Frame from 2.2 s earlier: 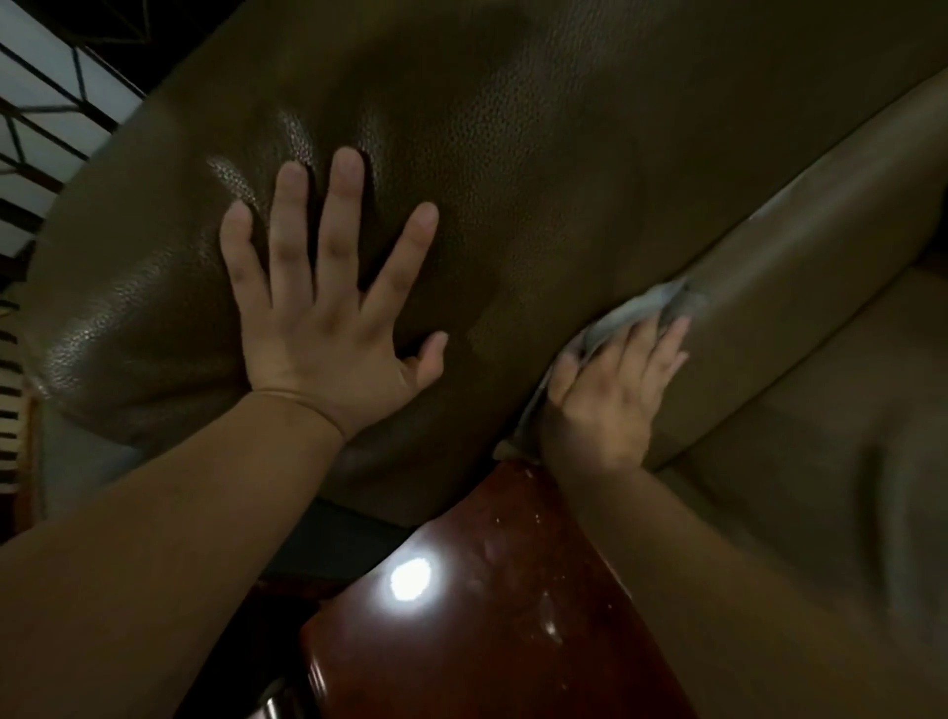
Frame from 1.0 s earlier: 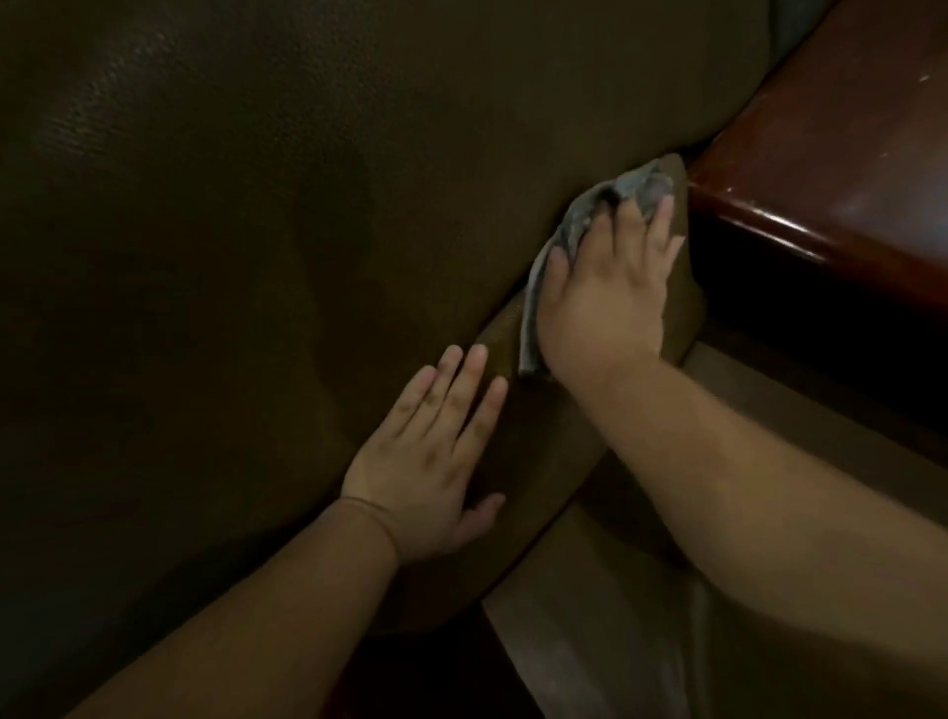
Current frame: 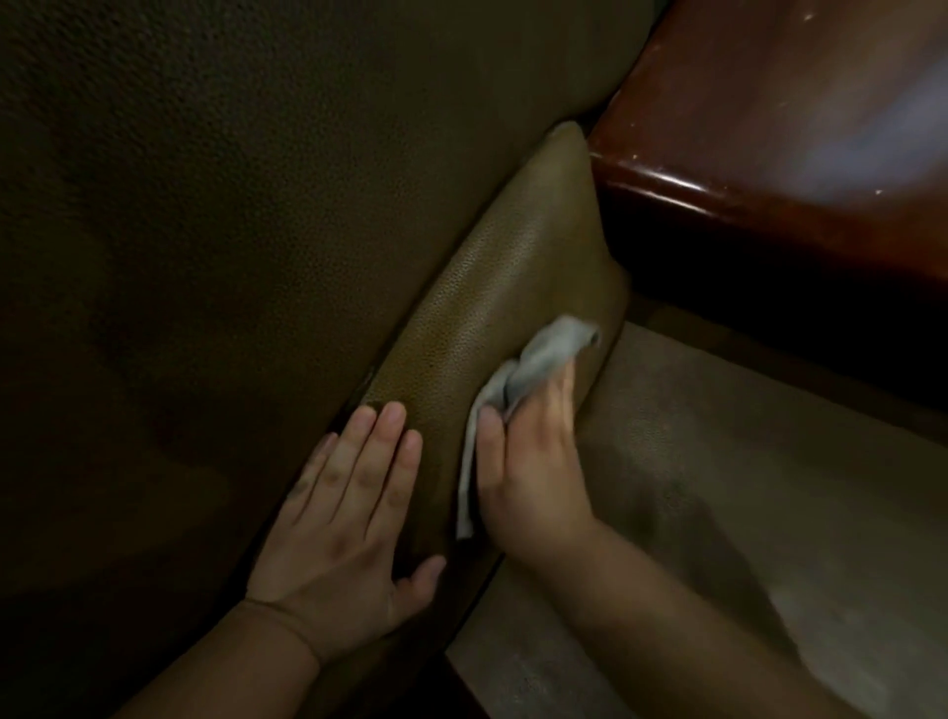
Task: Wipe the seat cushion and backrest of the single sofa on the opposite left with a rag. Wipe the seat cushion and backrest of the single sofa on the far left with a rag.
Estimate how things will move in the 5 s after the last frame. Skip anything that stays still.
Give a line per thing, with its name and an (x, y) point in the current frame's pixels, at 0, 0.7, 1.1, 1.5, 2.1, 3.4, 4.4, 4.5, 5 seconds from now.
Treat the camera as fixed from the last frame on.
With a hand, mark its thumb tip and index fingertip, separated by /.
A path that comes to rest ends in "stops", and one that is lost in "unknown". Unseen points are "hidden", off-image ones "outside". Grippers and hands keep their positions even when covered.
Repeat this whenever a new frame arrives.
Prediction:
small grey rag: (521, 378) (598, 310) (590, 335) (583, 349) (430, 466) (385, 607) outside outside hidden
left hand: (431, 539)/(399, 415) (434, 544)/(410, 415) (433, 538)/(408, 418) (435, 528)/(406, 417) (358, 613)/(320, 511) outside/(199, 711) outside unknown
right hand: (496, 386)/(521, 344) (640, 257)/(642, 275) (602, 297)/(623, 295) (551, 357)/(601, 323) (395, 520)/(458, 442) (338, 647)/(419, 576) outside outside unknown

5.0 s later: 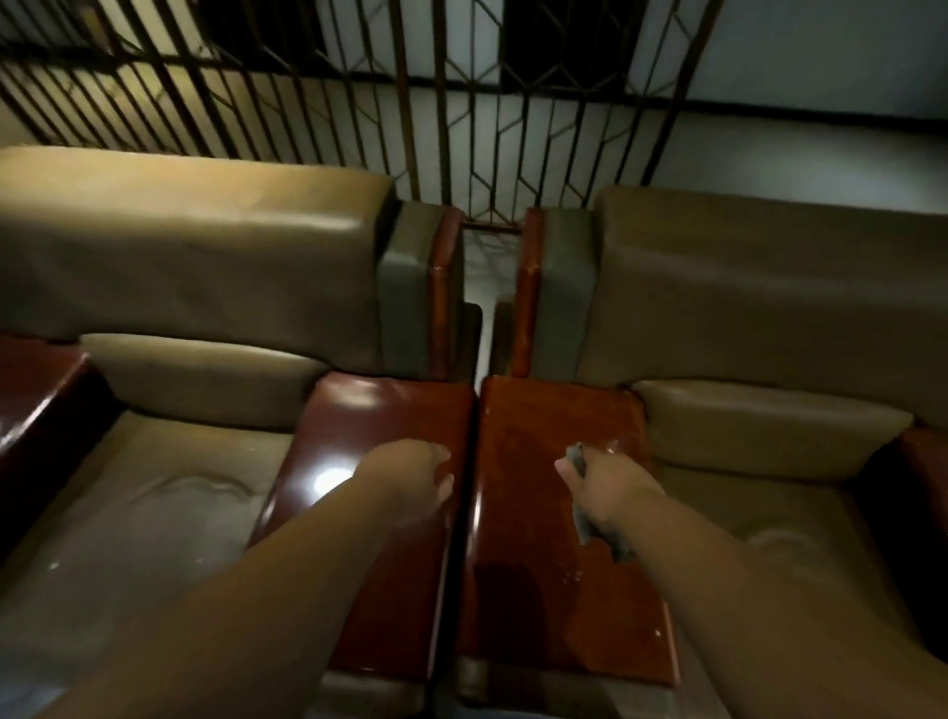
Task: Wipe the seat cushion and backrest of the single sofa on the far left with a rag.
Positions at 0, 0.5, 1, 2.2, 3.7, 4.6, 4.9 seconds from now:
small grey rag: (590, 507) (437, 571) outside outside hidden hidden (24, 571)
left hand: (453, 476)/(448, 460) (226, 556)/(226, 530) outside outside outside stops
right hand: (567, 458)/(582, 457) (399, 511)/(427, 494) (276, 708)/(315, 652) outside (24, 584)/(30, 547) (33, 570)/(9, 541) outside

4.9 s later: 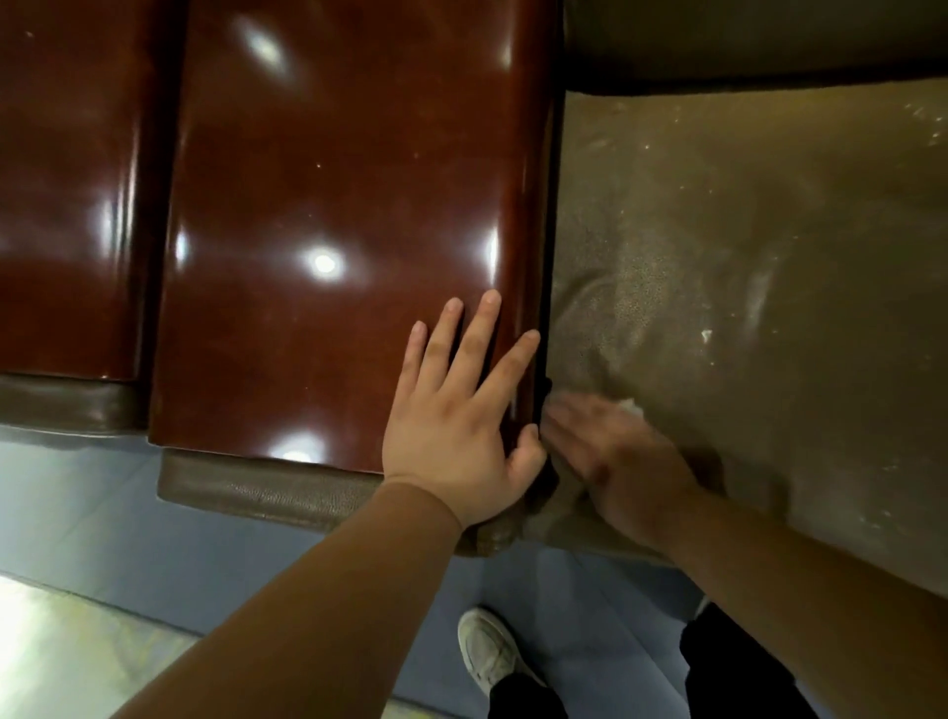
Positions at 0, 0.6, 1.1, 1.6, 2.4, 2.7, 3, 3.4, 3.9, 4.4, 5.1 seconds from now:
small grey rag: (622, 415) hidden hidden (676, 213) (621, 165) (612, 186) (615, 116) (604, 110) (627, 163) (653, 241) (730, 279)
left hand: (527, 423)/(525, 331) (526, 425)/(523, 332) (523, 421)/(518, 326) (535, 273)/(493, 177) (539, 205)/(487, 114) (537, 210)/(487, 117) (538, 213)/(489, 119) (538, 214)/(489, 122) (538, 207)/(486, 116) (539, 202)/(486, 109) (540, 195)/(515, 129)
right hand: (585, 437)/(548, 401) (627, 430)/(575, 406) (671, 341)/(630, 295) (695, 258)/(670, 191) (644, 222)/(613, 161) (595, 225)/(559, 196) (592, 158)/(580, 119) (594, 161)/(566, 110) (635, 209)/(612, 166) (682, 274)/(633, 231) (744, 320)/(689, 300)

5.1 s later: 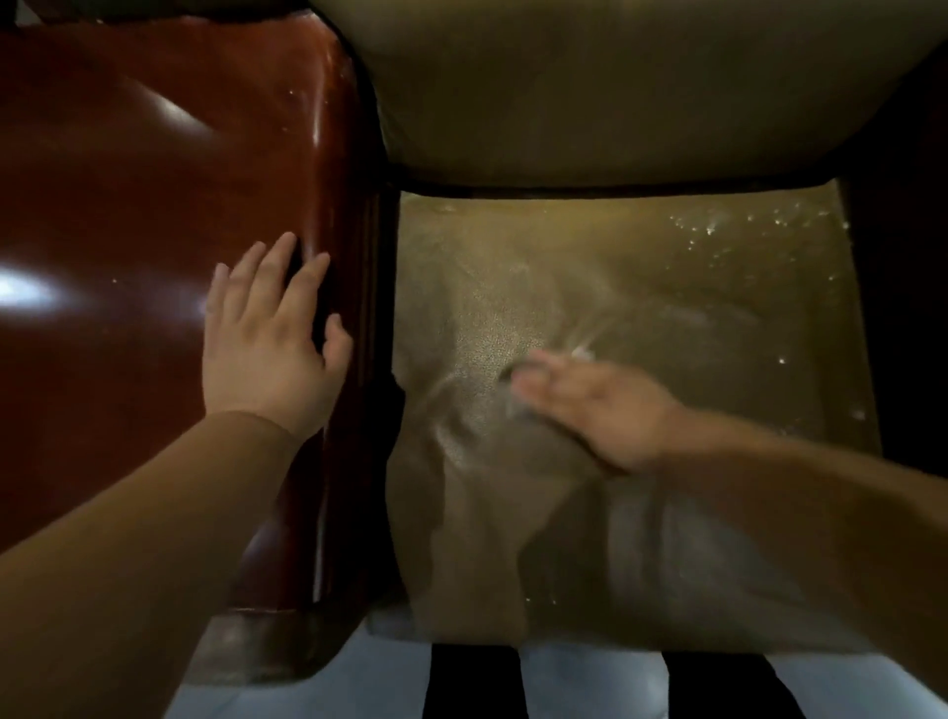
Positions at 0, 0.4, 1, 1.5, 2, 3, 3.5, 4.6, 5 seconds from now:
small grey rag: (536, 371) (590, 355) (704, 202) (824, 195) (763, 195) (843, 271) (849, 242) (842, 421) (866, 454)
left hand: (333, 315)/(310, 252) (543, 318)/(523, 272) (587, 262)/(562, 240) (607, 269)/(583, 224) (608, 270)/(581, 224) (609, 272)/(581, 226) (608, 272)/(581, 227) (637, 482)/(629, 414) (637, 474)/(629, 411)
right hand: (552, 407)/(503, 391) (619, 389)/(564, 360) (709, 240)/(680, 201) (791, 234)/(793, 205) (752, 221)/(766, 175) (758, 297)/(823, 267) (764, 259)/(837, 239) (765, 446)/(805, 413) (793, 485)/(839, 443)

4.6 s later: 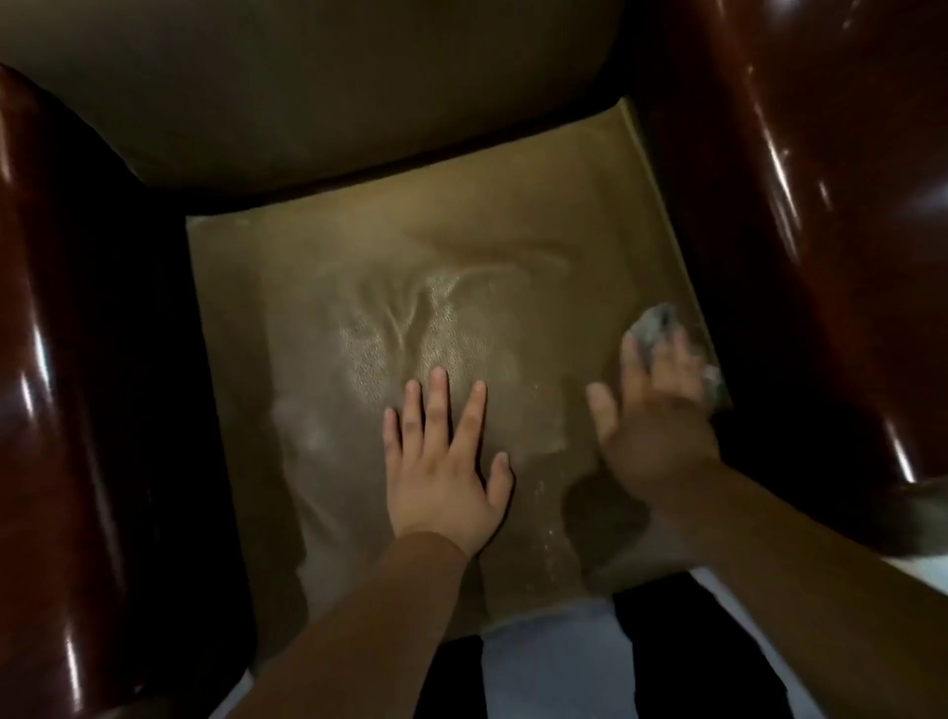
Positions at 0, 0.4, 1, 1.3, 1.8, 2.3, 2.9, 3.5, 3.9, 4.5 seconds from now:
small grey rag: (664, 338) (690, 364) (580, 524) (578, 347) (674, 484) (740, 482) (466, 531) (311, 659) outside hidden
left hand: (493, 454)/(469, 387) (488, 446)/(466, 385) (483, 518)/(442, 459) (430, 558)/(374, 511) (434, 566)/(384, 516) (531, 541)/(483, 487) (334, 643)/(292, 577) outside/(270, 671) outside unknown
right hand: (599, 383)/(638, 338) (633, 414)/(671, 359) (593, 594)/(565, 526) (563, 400)/(560, 343) (661, 548)/(650, 475) (705, 523)/(727, 464) (490, 578)/(467, 529) (382, 672)/(308, 666) outside unknown

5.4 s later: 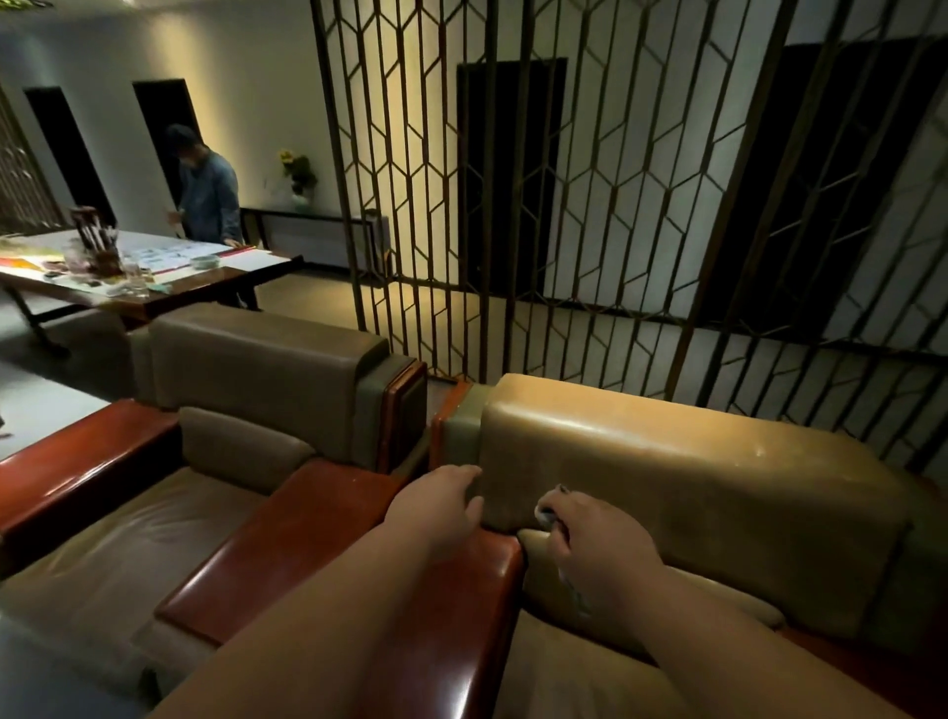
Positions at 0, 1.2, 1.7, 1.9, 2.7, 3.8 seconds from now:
small grey rag: (557, 531) (660, 493) (569, 431) (545, 413) (525, 395) (623, 397)
left hand: (481, 492)/(480, 458) (559, 451)/(553, 428) (514, 406)/(512, 393) (510, 392)/(505, 381) (508, 403)/(502, 388) (572, 397)/(564, 383)
right hand: (551, 524)/(538, 510) (656, 478)/(642, 463) (568, 424)/(563, 416) (543, 414)/(541, 400) (521, 389)/(519, 382) (615, 404)/(621, 396)

